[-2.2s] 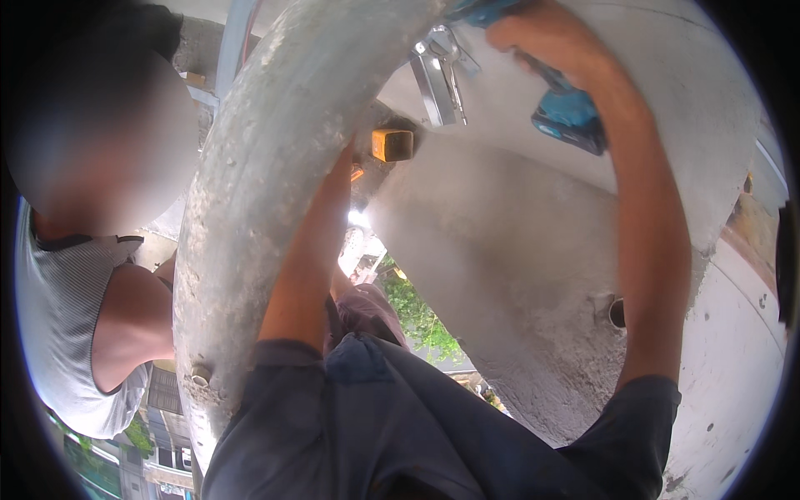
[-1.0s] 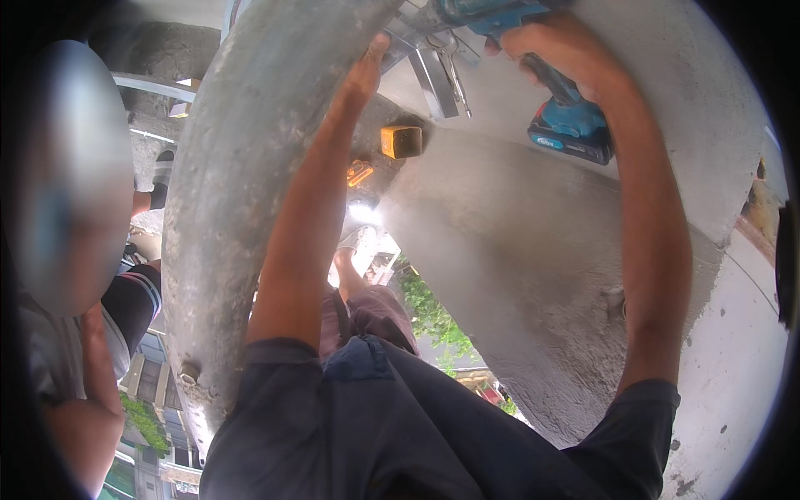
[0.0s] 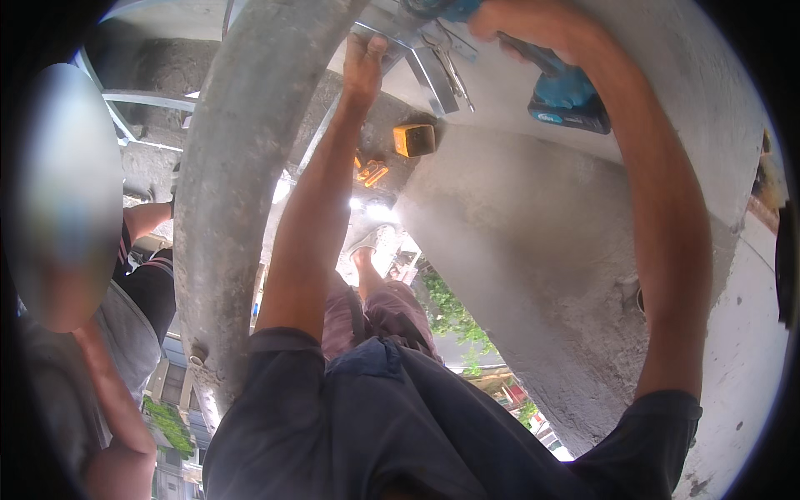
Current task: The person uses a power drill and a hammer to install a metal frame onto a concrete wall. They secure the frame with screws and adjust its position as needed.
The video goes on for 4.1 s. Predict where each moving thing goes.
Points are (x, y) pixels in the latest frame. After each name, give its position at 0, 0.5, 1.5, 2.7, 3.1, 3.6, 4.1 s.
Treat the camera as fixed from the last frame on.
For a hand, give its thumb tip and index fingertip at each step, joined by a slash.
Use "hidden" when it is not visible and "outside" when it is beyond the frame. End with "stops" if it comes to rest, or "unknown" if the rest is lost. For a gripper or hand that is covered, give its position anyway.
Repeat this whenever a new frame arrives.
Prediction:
teal cordless drill: (535, 56) (538, 59) (542, 64) (471, 21) (460, 13) (525, 123) (442, 261)
left hand: (381, 37)/(381, 24) (381, 38)/(383, 33) (380, 38)/(378, 31) (378, 37)/(373, 37) (382, 37)/(374, 38) (364, 88)/(351, 84) (384, 288)/(387, 289)
right hand: (488, 35)/(504, 40) (492, 40)/(513, 45) (483, 38)/(497, 37) (467, 44)/(477, 44) (468, 45)/(484, 50) (524, 174)/(517, 162) (430, 278)/(432, 274)

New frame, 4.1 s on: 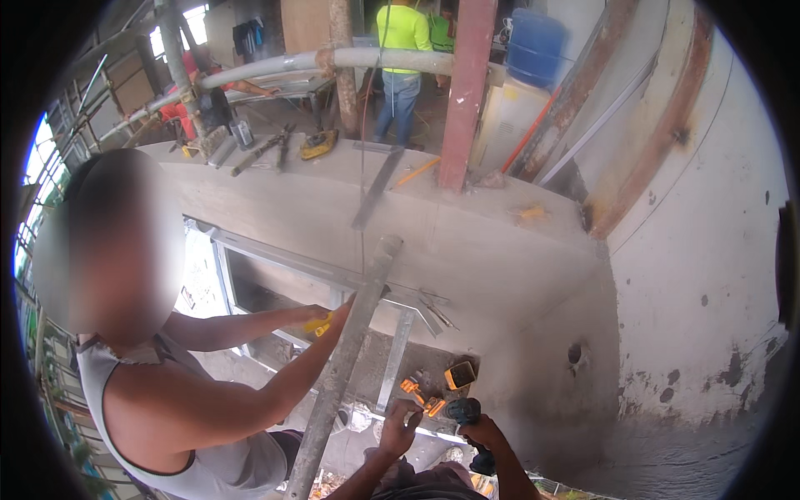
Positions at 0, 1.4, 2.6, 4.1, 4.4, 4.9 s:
teal cordless drill: (468, 420) (458, 427) stops
left hand: (418, 415)/(417, 411) (334, 387)/(318, 360) (337, 380)/(337, 358) (338, 380)/(338, 359) (339, 386)/(334, 362) (343, 380)/(340, 355)

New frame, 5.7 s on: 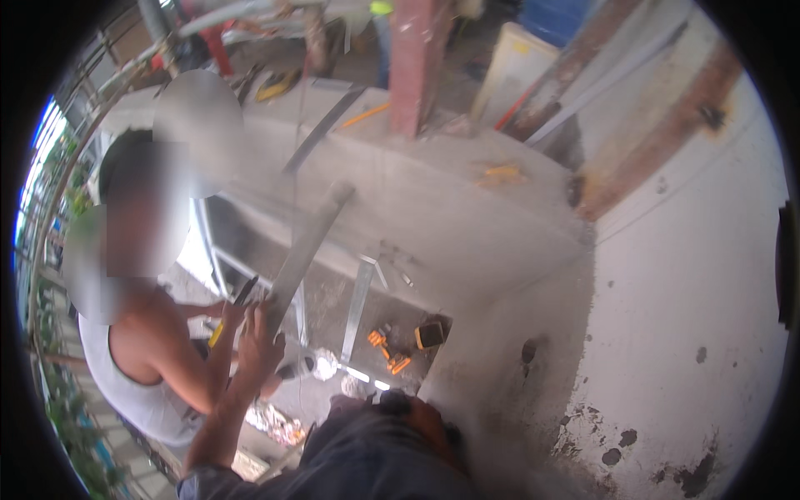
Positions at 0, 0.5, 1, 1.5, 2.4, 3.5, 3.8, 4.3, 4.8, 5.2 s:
left hand: (281, 332)/(273, 299) (282, 327)/(279, 288) (282, 327)/(274, 288) (284, 324)/(274, 287) (286, 322)/(271, 285) (286, 320)/(270, 287) stops

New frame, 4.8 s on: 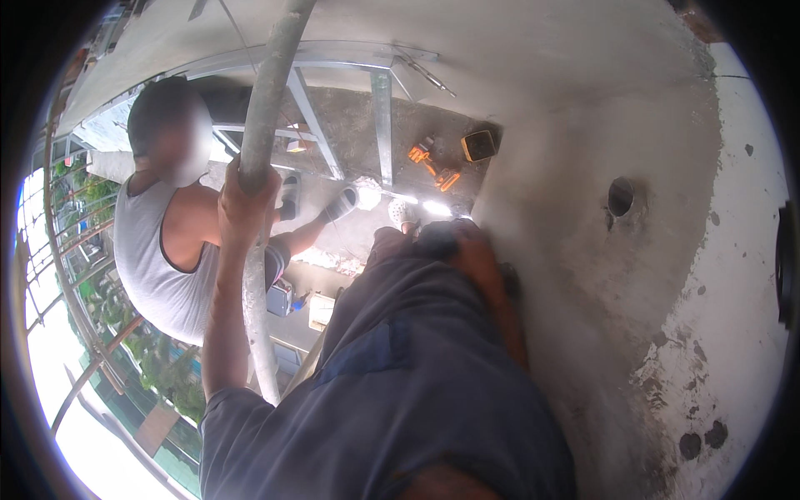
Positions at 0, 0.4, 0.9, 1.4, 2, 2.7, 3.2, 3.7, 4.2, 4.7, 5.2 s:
teal cordless drill: (439, 240) (437, 240) (437, 241) (436, 241) (443, 242) (437, 245) (460, 231) (444, 255) (438, 253) stops
left hand: (272, 177)/(249, 156) (273, 177)/(248, 158) (272, 178)/(246, 154) (270, 181)/(246, 153) (275, 178)/(248, 151) (292, 160)/(273, 132) (283, 170)/(286, 142) (271, 181)/(269, 148) (263, 183)/(268, 163) (262, 183)/(262, 163) (268, 184)/(268, 158)
right hand: (455, 259)/(457, 229) (450, 261)/(454, 230) (452, 260)/(455, 232) (452, 256)/(456, 229) (440, 256)/(450, 234) (444, 263)/(446, 245) (460, 256)/(466, 241) (447, 273)/(455, 249) (434, 267)/(454, 250) stops

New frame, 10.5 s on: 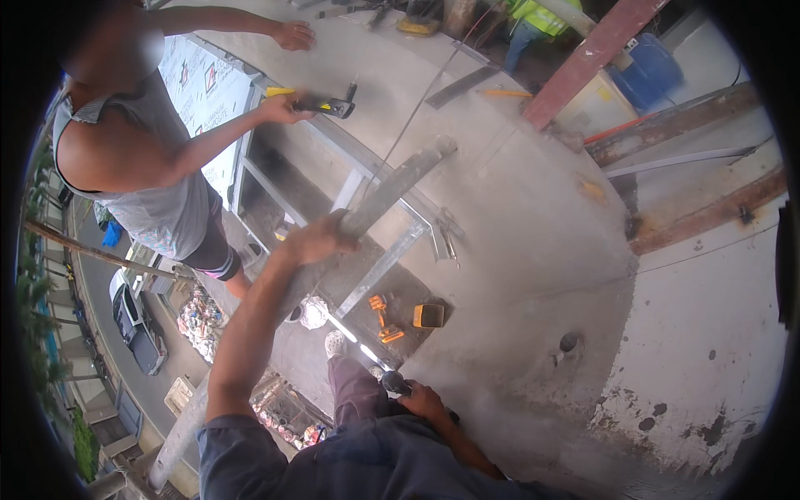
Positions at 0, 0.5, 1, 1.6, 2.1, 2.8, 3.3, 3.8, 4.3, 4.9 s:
left hand: (356, 248)/(345, 213) (360, 250)/(351, 215) (363, 250)/(351, 215) (364, 249)/(351, 214) (359, 247)/(350, 216) (361, 247)/(361, 222) (376, 265)/(376, 250) (370, 240)/(379, 233) (403, 238)/(401, 235) (401, 245)/(411, 235)

